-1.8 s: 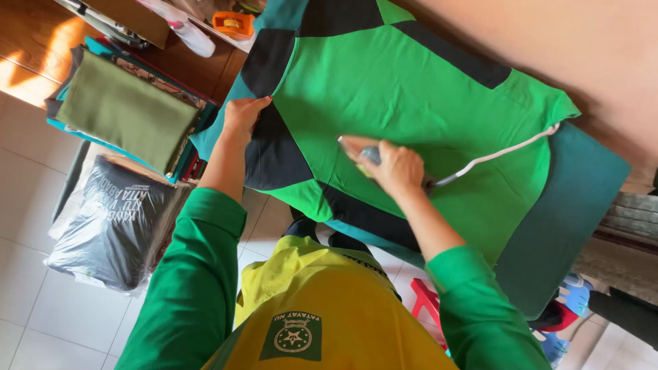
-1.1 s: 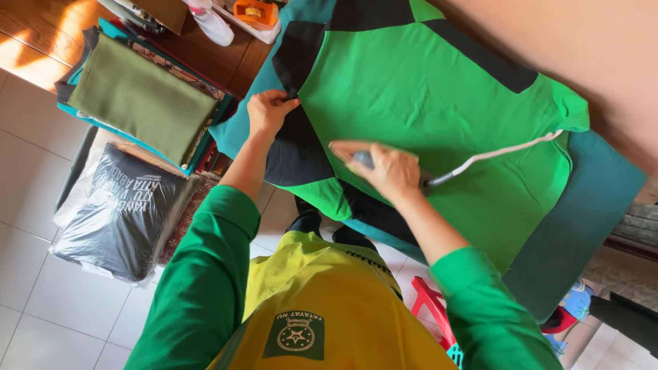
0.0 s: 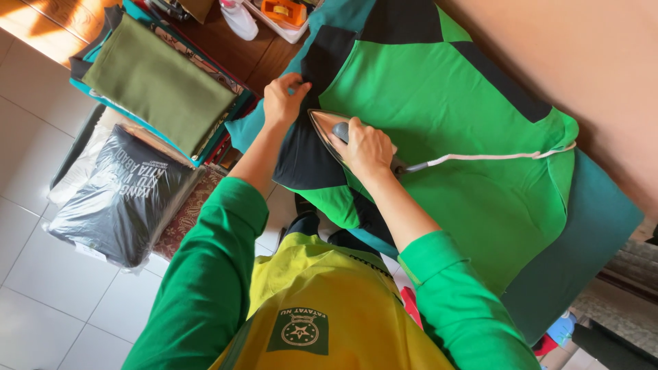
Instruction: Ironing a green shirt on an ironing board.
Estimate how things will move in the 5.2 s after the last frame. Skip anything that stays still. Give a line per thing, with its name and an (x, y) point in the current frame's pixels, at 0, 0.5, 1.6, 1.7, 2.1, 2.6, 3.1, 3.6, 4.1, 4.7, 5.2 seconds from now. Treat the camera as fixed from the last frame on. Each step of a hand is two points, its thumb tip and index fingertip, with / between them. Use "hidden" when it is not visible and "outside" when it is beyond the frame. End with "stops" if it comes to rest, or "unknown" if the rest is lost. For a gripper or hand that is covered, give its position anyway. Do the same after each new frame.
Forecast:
grey electric iron with white cord: (350, 139) (340, 137) (310, 147) (316, 158) (299, 159) (297, 175) (289, 154) (296, 143) (332, 162) (378, 157) (397, 186)
green shirt with black panels: (430, 139) (425, 140) (420, 138) (419, 138) (419, 136) (420, 137) (419, 137) (415, 140) (412, 142) (428, 167) (428, 167)
left hand: (308, 84)/(301, 79) (289, 159)/(276, 154) (263, 175)/(253, 169) (264, 176)/(253, 172) (270, 191)/(258, 172) (258, 198)/(243, 188) (256, 203)/(242, 195) (253, 202)/(246, 188) (238, 184)/(240, 182) (291, 98)/(276, 85) (299, 145)/(291, 120)
right hand: (330, 135)/(354, 133) (320, 133)/(346, 130) (289, 148)/(314, 137) (295, 160)/(318, 147) (279, 162)/(301, 150) (276, 187)/(296, 173) (268, 163)/(291, 150) (273, 147)/(301, 137) (311, 163)/(335, 154) (359, 154)/(384, 152) (376, 186)/(400, 183)

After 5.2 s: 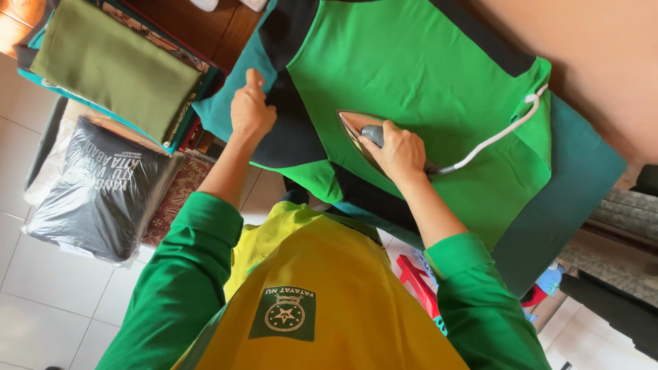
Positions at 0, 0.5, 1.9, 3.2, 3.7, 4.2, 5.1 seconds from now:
grey electric iron with white cord: (378, 141) (401, 189) (510, 229) (493, 252) (486, 257) (488, 259) (464, 216)
green shirt with black panels: (413, 108) (413, 108) (413, 108) (413, 108) (409, 135) (415, 138) (407, 134)
left hand: (272, 109)/(259, 82) (328, 126)/(332, 108) (431, 245)/(441, 217) (417, 237)/(416, 238) (412, 228)/(407, 235) stops
right hand: (357, 143)/(382, 137) (384, 184)/(406, 178) (493, 218)/(515, 223) (473, 253)/(493, 250) (464, 263)/(483, 257) (464, 264)/(483, 258) (445, 214)/(465, 210)

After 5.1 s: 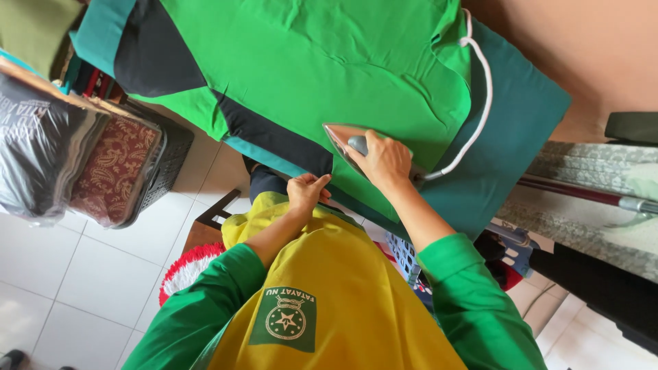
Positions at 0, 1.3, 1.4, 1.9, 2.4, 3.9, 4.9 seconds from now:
grey electric iron with white cord: (366, 151) (348, 155) (347, 147) (304, 128) (296, 123) (302, 111) (319, 143)
green shirt with black panels: (303, 64) (314, 56) (313, 51) (315, 48) (319, 42) (331, 50) (336, 60)
left hand: (328, 175)/(324, 185) (250, 132)/(246, 144) (250, 133)/(246, 144) (258, 133)/(253, 145) (200, 110)/(185, 109) (165, 62)/(155, 63) (169, 67)/(162, 66)
right hand: (345, 149)/(369, 146) (328, 152)/(352, 148) (327, 145)/(352, 142) (286, 129)/(311, 124) (278, 127)/(301, 118) (278, 110)/(304, 106) (298, 155)/(317, 146)

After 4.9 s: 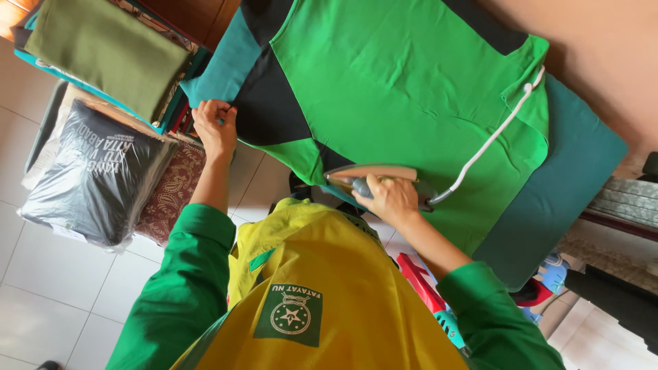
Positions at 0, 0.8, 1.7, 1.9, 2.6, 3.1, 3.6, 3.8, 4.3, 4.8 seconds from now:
grey electric iron with white cord: (374, 183) (434, 199) (474, 212) (505, 194) (476, 239) (496, 218) (542, 216) (553, 217) (539, 213) (539, 213)
green shirt with black panels: (391, 103) (399, 109) (399, 109) (399, 109) (399, 109) (399, 109) (399, 109) (399, 109) (380, 92) (384, 100)
left hand: (233, 111)/(227, 111) (392, 155)/(400, 122) (420, 186)/(426, 152) (420, 191)/(428, 158) (416, 188)/(423, 155) (412, 185)/(420, 153) (336, 124)/(315, 94) (285, 97)/(255, 75) (242, 86)/(210, 71) (238, 116)/(239, 105)
right hand: (354, 194)/(372, 185) (415, 203)/(427, 189) (459, 211)/(477, 203) (491, 184)/(514, 191) (454, 255)/(468, 244) (485, 209)/(504, 218) (537, 201)/(556, 212) (554, 199)/(575, 211) (507, 213)/(522, 215) (459, 224)/(467, 224)

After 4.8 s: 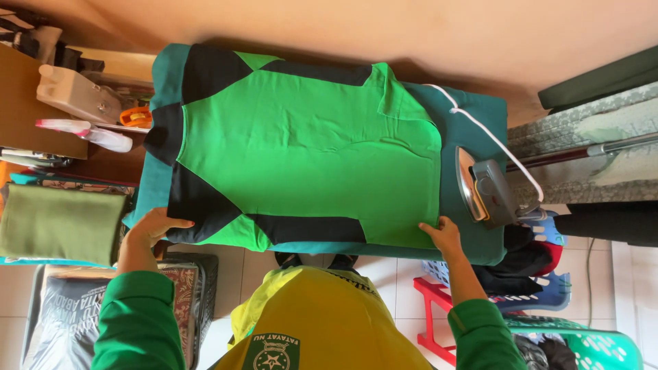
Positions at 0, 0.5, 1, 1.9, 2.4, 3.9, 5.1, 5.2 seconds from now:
green shirt with black panels: (303, 156) (295, 161) (293, 174) (294, 172) (305, 163) (311, 156) stops
left hand: (191, 224)/(190, 214) (164, 232)/(170, 218) (176, 258)/(180, 246) (203, 217)/(200, 217) (327, 149)/(330, 130) (358, 94)/(356, 94) (358, 87)/(356, 90) (357, 86)/(357, 87)
right hand: (422, 224)/(431, 221) (442, 228)/(439, 218) (424, 250)/(422, 243) (397, 182)/(399, 169) (410, 122)/(412, 116) (431, 97)/(430, 94) (407, 117)/(429, 91) (355, 159)/(353, 130)

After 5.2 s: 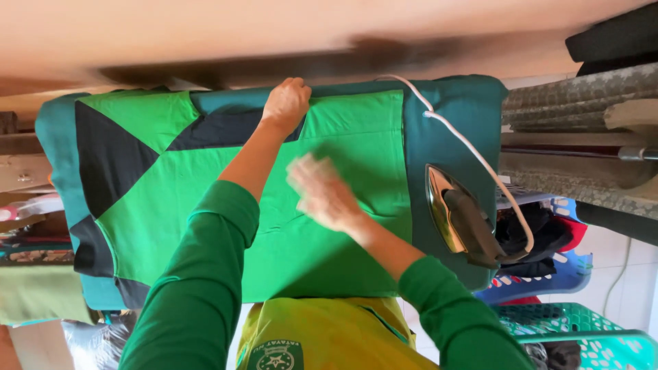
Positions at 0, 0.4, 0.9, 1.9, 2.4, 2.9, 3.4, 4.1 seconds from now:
grey electric iron with white cord: (462, 216) (462, 216) (454, 214) (398, 131) (402, 126) (383, 99) (357, 107) (302, 117)
green shirt with black panels: (257, 203) (251, 199) (251, 199) (251, 199) (251, 199) (251, 199) (254, 179) (255, 176)
left hand: (303, 102)/(304, 103) (340, 175)/(335, 137) (394, 189)/(389, 148) (333, 155)/(327, 124) (320, 132)/(323, 105) (300, 104)/(304, 77) (277, 92)/(258, 85) (265, 79)/(238, 85)
right hand: (304, 202)/(294, 171) (356, 119)/(363, 84) (444, 208)/(472, 210) (377, 123)/(402, 119) (380, 122)/(403, 116) (361, 102)/(386, 92) (333, 119)/(350, 105) (277, 131)/(295, 116)

